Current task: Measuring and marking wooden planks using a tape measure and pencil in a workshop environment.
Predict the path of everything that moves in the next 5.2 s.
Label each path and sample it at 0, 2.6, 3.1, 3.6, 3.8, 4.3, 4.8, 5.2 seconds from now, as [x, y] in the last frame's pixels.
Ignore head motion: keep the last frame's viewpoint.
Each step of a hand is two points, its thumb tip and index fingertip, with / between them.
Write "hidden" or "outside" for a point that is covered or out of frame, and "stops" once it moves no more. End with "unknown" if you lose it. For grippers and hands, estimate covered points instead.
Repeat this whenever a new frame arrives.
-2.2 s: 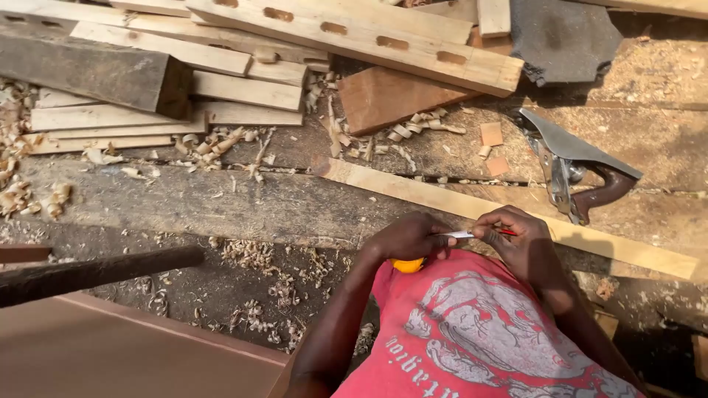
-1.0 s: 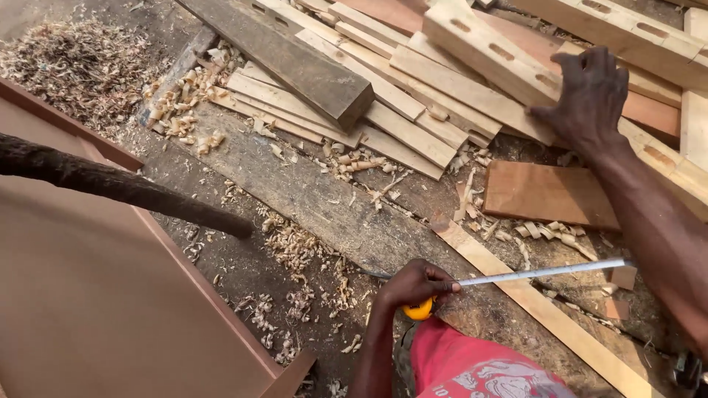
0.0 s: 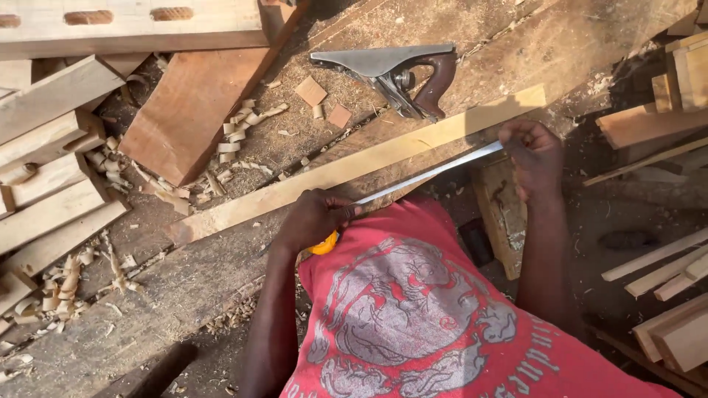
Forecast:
yellow tape measure: [323, 242] [163, 287] [165, 281] [195, 345] [184, 363] [185, 327] [184, 313] [206, 293]
thin pale plank with a reddish tip: [363, 164] [363, 164] [363, 164] [363, 164] [363, 175] outside outside outside
left hand: [356, 210]/[360, 212] [191, 251]/[184, 247] [184, 253]/[185, 244] [223, 306]/[222, 299] [187, 329]/[189, 321] [134, 333]/[146, 318] [141, 312]/[151, 302] [170, 294]/[184, 283]

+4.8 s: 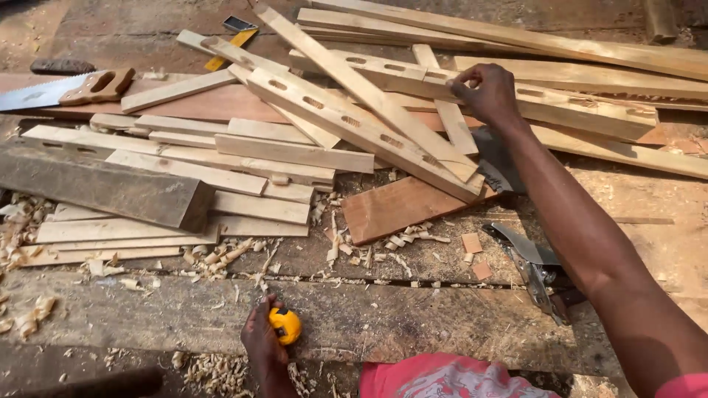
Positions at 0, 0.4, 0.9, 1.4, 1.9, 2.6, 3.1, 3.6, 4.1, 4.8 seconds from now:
yellow tape measure: [284, 325] [282, 325] [310, 321] [469, 349] [439, 359] [415, 365] [442, 367] [502, 347] [544, 333] outside
long pale plank with orange grain: [520, 35] [515, 31] [499, 46] [582, 280] [543, 348] [516, 344] [443, 295] [662, 256] [623, 373] [569, 339]
left hand: [264, 300]/[272, 298] [263, 304]/[274, 304] [293, 289]/[305, 288] [498, 324]/[500, 280] [447, 334]/[447, 315] [420, 329]/[421, 335] [472, 323]/[445, 304] [627, 315]/[594, 270] [592, 356]/[581, 351] [441, 375]/[439, 377]
right hand: [452, 81]/[459, 85] [520, 45]/[555, 24] [605, 66]/[637, 35] [632, 307]/[645, 292] [515, 346]/[524, 336] [526, 342]/[534, 329] [455, 379]/[459, 359] [518, 320]/[523, 341] [503, 340]/[495, 368] [494, 330]/[475, 326]

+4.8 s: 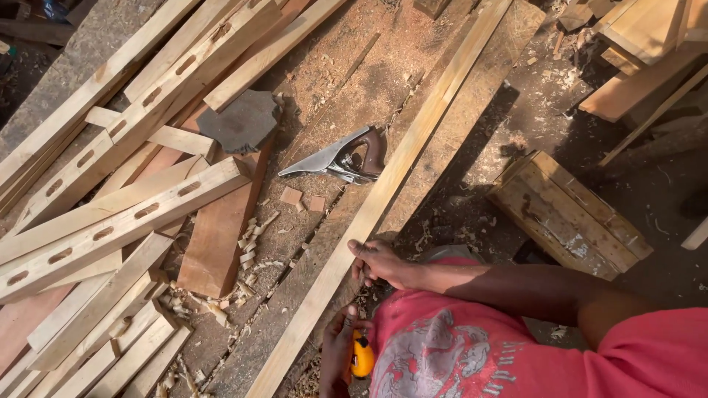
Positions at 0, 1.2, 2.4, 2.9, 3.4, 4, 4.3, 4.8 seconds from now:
yellow tape measure: [362, 356] [444, 192] [447, 186] [391, 219] [350, 256] [367, 231] [361, 239] [367, 245]
red pencil: hidden outside hidden hidden hidden hidden [474, 59] [452, 106]
long pale plank with orange grain: [376, 205] [436, 140] [393, 221] [393, 221] [393, 221] [415, 155] stops
left hand: [352, 311]/[360, 308] [413, 161]/[433, 174] [465, 142]/[463, 139] [393, 188]/[385, 191] [346, 231]/[342, 238] [363, 210]/[358, 215] [361, 220]/[355, 224] [365, 221]/[358, 226]
right hand: [348, 246]/[351, 249] outside [580, 5]/[587, 8] outside unknown

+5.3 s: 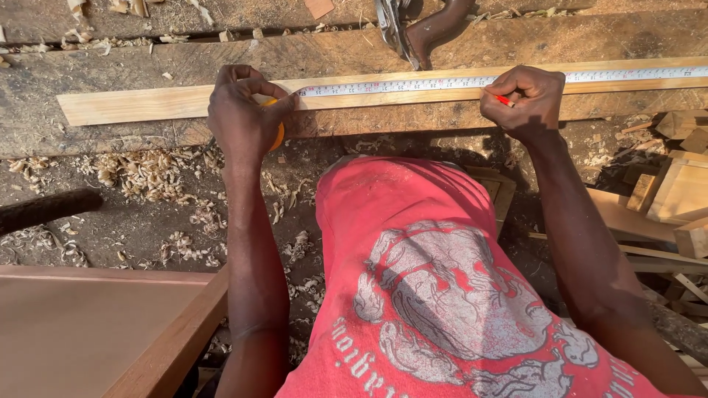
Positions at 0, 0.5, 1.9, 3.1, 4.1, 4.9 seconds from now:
yellow tape measure: [273, 124] [274, 126] [99, 146] [117, 115] [272, 173] [287, 166]
red pencil: [502, 99] [505, 100] hidden [160, 119] hidden [486, 105]
long pale plank with orange grain: [415, 90] [415, 90] [413, 73] [500, 72] stops
left hand: [297, 98]/[284, 97] [298, 97]/[282, 97] [98, 113]/[114, 115] [114, 106]/[133, 100] [302, 154]/[309, 158] [322, 129]/[329, 146]
right hand: [487, 91]/[494, 102] [486, 92]/[491, 101] [548, 81]/[556, 75] [149, 114]/[155, 119] [514, 179]/[525, 162] [441, 109]/[475, 52]

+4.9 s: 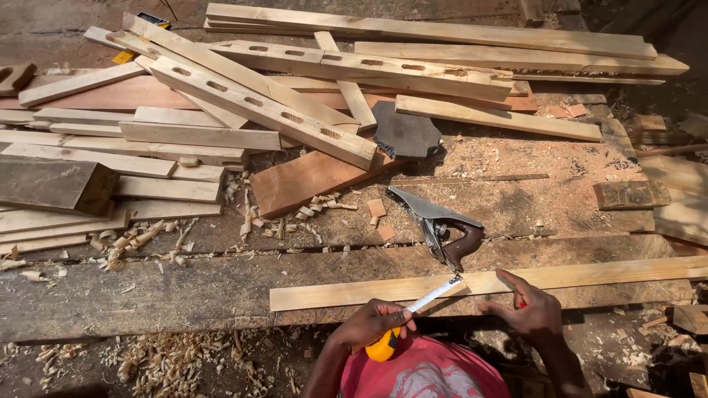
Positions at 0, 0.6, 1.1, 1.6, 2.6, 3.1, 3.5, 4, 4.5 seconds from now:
yellow tape measure: [383, 345] [403, 304] [394, 267] [386, 240] [428, 315] [453, 329] [438, 326] [378, 333] [397, 319]
red pencil: [519, 301] [575, 181] [452, 191] [491, 25] [526, 257] [648, 285] outside outside outside
long pale plank with orange grain: [509, 281] [498, 141] [460, 201] [455, 190] stops
long pale plank with a knot: [437, 31] [437, 31] [437, 31] [437, 31] [443, 257] [425, 292] stops
left hand: [410, 316]/[414, 330] [425, 278]/[433, 289] [411, 240]/[418, 250] [393, 215]/[405, 222] [461, 293]/[468, 298] [476, 305]/[477, 317] [466, 311]/[449, 304] [403, 310]/[396, 312] [430, 298]/[421, 296]
right hand: [488, 304]/[500, 267] [545, 182]/[568, 163] [438, 198]/[442, 174] [462, 35]/[475, 15] [498, 264]/[507, 237] [521, 294]/[522, 280] outside outside [705, 288]/outside

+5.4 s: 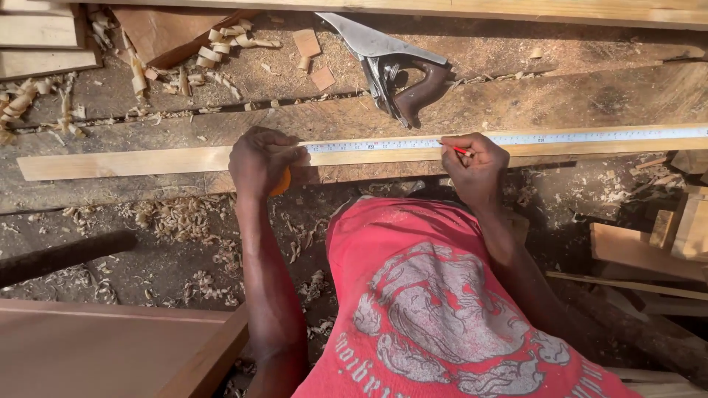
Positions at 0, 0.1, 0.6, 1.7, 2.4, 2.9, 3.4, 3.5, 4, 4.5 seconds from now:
yellow tape measure: [280, 180] [281, 181] [278, 178] [280, 179] [254, 194] [194, 196] [206, 194] stops
red pencil: [456, 148] [425, 155] [387, 159] [378, 162] [407, 133] [442, 140] [486, 148] [496, 150] [252, 165] [251, 167]
long pale plank with a knot: [387, 151] [387, 151] [387, 151] [387, 151] [373, 159] [495, 122] [482, 123] stops
left hand: [303, 153]/[293, 144] [303, 153]/[293, 144] [297, 152]/[288, 143] [296, 153]/[287, 145] [274, 166]/[267, 161] [216, 166]/[213, 160] [225, 166]/[232, 156] stops
right hand: [448, 146]/[449, 138] [412, 151]/[419, 146] [374, 155]/[383, 155] [363, 157]/[370, 156] [406, 172]/[401, 140] [595, 125]/[604, 91] unknown

